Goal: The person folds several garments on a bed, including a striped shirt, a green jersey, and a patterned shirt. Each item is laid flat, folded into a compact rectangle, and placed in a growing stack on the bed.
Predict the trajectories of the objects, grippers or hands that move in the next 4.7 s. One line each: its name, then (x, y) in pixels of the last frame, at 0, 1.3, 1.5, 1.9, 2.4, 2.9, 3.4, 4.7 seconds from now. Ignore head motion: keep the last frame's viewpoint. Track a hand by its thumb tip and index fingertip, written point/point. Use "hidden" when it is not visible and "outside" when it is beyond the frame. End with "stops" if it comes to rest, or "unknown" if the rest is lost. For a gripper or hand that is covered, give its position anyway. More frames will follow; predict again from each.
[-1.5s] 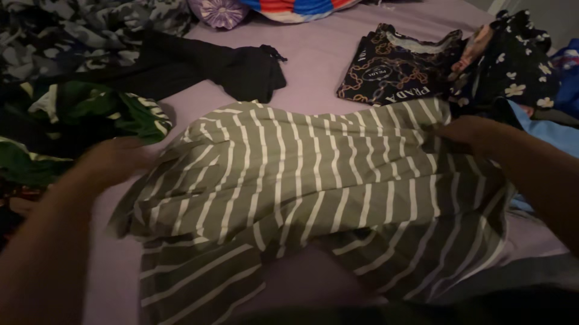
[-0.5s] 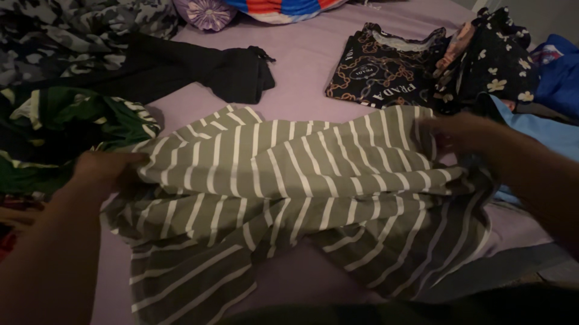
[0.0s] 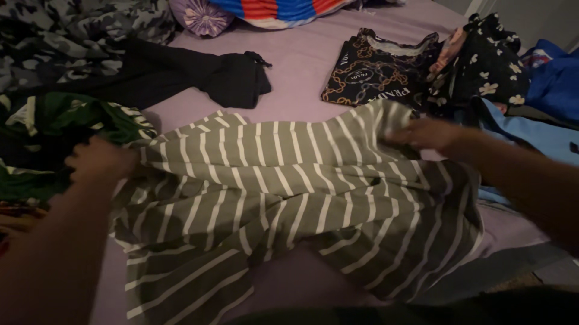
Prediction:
olive green shirt with white stripes: (303, 190) (299, 174) (298, 174) (300, 175) (297, 175) (300, 171) (306, 151) (308, 145)
left hand: (131, 154)/(106, 150) (162, 129)/(169, 129) (173, 134)/(176, 135) (172, 143)/(176, 137) (167, 142)/(163, 148) (141, 123)/(156, 122) (139, 69)/(166, 75) (121, 71)/(147, 76)
right hand: (396, 138)/(392, 141) (424, 127)/(426, 126) (422, 126)/(424, 126) (426, 134)/(429, 121) (404, 116)/(407, 124) (445, 97)/(427, 101) (462, 60)/(453, 74) (468, 63)/(458, 73)

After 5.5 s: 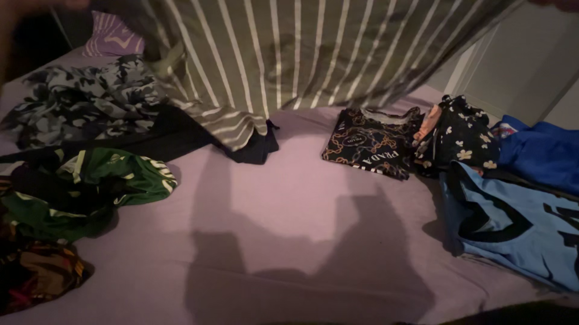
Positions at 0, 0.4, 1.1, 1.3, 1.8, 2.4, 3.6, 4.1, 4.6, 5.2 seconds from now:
olive green shirt with white stripes: (299, 54) (299, 190) (299, 221) (298, 229) (296, 231) (300, 228) (305, 226) (306, 216) (298, 220) (310, 235)
left hand: (113, 151)/(133, 153) (86, 246)/(108, 244) (116, 303)/(109, 316) (134, 297)/(127, 301) (182, 234)/(171, 226) (183, 215)/(186, 217) (210, 225)/(212, 197) (228, 192)/(224, 184) (156, 281)/(133, 288) (130, 291)/(122, 300)
right hand: (439, 134)/(432, 134) (497, 210)/(480, 195) (490, 227)/(481, 229) (469, 220)/(484, 231) (399, 197)/(407, 186) (261, 226)/(260, 214) (384, 213)/(385, 211) (425, 181)/(421, 168) (438, 211)/(439, 209) (493, 250)/(507, 250)

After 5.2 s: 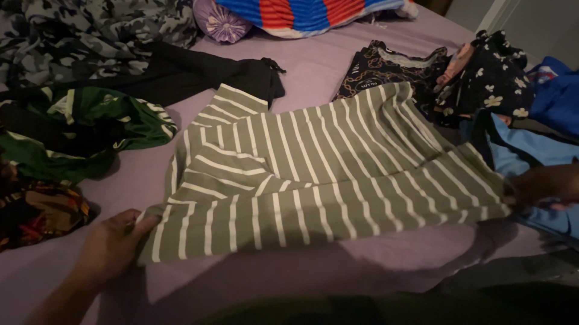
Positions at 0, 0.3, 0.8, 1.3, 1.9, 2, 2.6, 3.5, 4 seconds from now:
left hand: (154, 217)/(147, 227) (171, 220)/(150, 233) (257, 172)/(255, 157) (263, 181)/(246, 158) (205, 163)/(187, 139) (210, 158)/(191, 142) (211, 151)/(207, 157) (170, 211)/(180, 214) (247, 207)/(242, 180)
right hand: (500, 197)/(513, 198) (490, 180)/(498, 190) (388, 166)/(384, 164) (317, 213)/(308, 184) (318, 180)/(309, 163) (307, 174)/(294, 157) (265, 165)/(263, 167) (266, 200)/(261, 191) (280, 218)/(274, 187)

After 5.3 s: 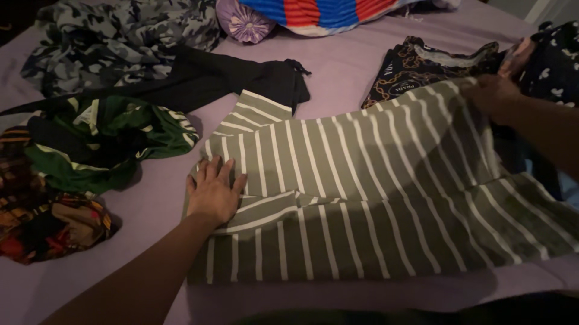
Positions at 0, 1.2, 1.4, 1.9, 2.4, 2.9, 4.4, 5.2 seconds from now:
olive green shirt with white stripes: (357, 194) (357, 202) (353, 201) (345, 195) (350, 192) (350, 215) (344, 206) (352, 217)
left hand: (243, 177)/(229, 159) (236, 128)/(227, 125) (233, 124)/(229, 127) (236, 107)/(236, 120) (198, 122)/(212, 104) (168, 196)/(177, 192) (197, 164)/(193, 166) (256, 296)/(275, 226)
right hand: (461, 102)/(463, 91) (454, 98)/(459, 106) (446, 104)/(446, 109) (444, 93)/(442, 101) (504, 114)/(505, 91) (497, 139)/(508, 147) (488, 132)/(504, 133) (313, 231)/(283, 225)

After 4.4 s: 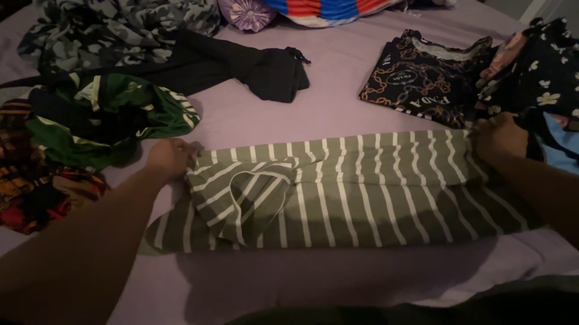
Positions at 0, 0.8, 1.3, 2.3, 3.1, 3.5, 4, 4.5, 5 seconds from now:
olive green shirt with white stripes: (339, 191) (346, 197) (343, 198) (342, 195) (336, 197) (339, 197) (341, 198) (313, 196) (290, 206)
left hand: (196, 148)/(191, 150) (253, 270)/(272, 205) (217, 185)/(216, 193) (260, 181)/(239, 155) (384, 188)/(376, 159) (384, 188)/(376, 160) (354, 174)/(372, 154) (305, 147)/(308, 138) (203, 131)/(244, 148)
right hand: (479, 122)/(495, 124) (308, 212)/(280, 205) (286, 153)/(284, 162) (491, 167)/(503, 157) (500, 178)/(491, 164) (485, 168)/(498, 177) (507, 148)/(488, 151) (360, 128)/(354, 140) (234, 158)/(227, 152)

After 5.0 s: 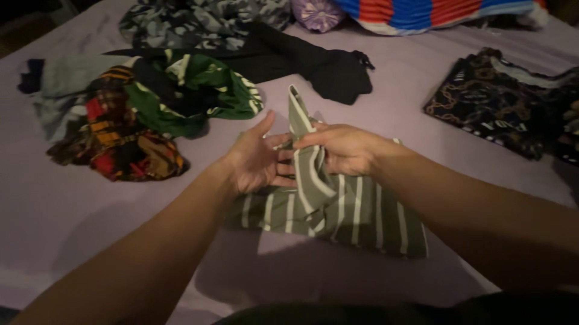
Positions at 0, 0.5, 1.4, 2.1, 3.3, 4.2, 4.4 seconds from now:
olive green shirt with white stripes: (339, 199) (316, 194) (318, 189) (319, 190) (393, 168) (398, 193) (417, 168)
left hand: (273, 113)/(303, 136) (256, 145)/(270, 157) (250, 144)/(239, 152) (271, 165)/(247, 142) (320, 152)/(325, 148) (365, 141)/(370, 130) (392, 108)/(406, 85)
right hand: (296, 143)/(287, 137) (264, 156)/(261, 140) (375, 140)/(382, 147) (372, 181)/(399, 157) (500, 179)/(493, 168) (468, 190)/(465, 193) (497, 226)/(484, 224)

